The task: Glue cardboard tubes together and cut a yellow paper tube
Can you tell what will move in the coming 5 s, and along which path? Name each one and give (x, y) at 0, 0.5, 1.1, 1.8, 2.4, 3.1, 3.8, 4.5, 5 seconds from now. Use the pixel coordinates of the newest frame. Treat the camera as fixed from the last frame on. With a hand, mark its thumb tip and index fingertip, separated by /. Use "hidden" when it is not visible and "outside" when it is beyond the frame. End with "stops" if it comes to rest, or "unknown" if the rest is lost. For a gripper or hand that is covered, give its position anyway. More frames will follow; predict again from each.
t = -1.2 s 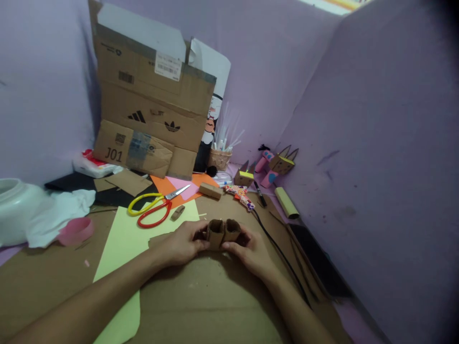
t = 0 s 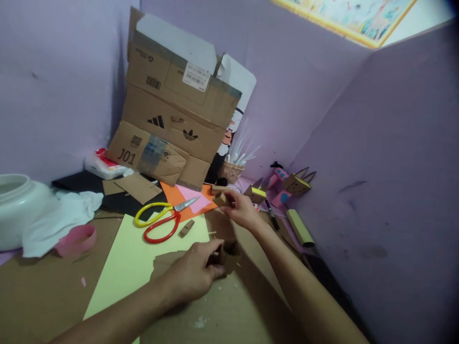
squarish brown cardboard tube: (227, 254) (227, 246) (225, 243) (227, 244) (227, 245) (228, 248) (225, 249) (229, 254) (233, 267)
squarish brown cardboard tube: (224, 200) (242, 244) (241, 247) (242, 249) (243, 249) (243, 245) (244, 250) (242, 242) (240, 252)
left hand: (221, 272)/(236, 257) (222, 258)/(231, 240) (226, 255)/(229, 241) (233, 248)/(229, 243) (235, 255)/(232, 243) (232, 264)/(232, 249) (234, 255)/(229, 248) (239, 250)/(227, 231) (227, 261)/(235, 226)
right hand: (222, 210)/(219, 196) (236, 260)/(240, 238) (236, 263)/(234, 246) (241, 257)/(235, 238) (242, 261)/(235, 239) (236, 264)/(233, 245) (249, 249)/(233, 242) (251, 251)/(244, 234) (241, 271)/(236, 238)

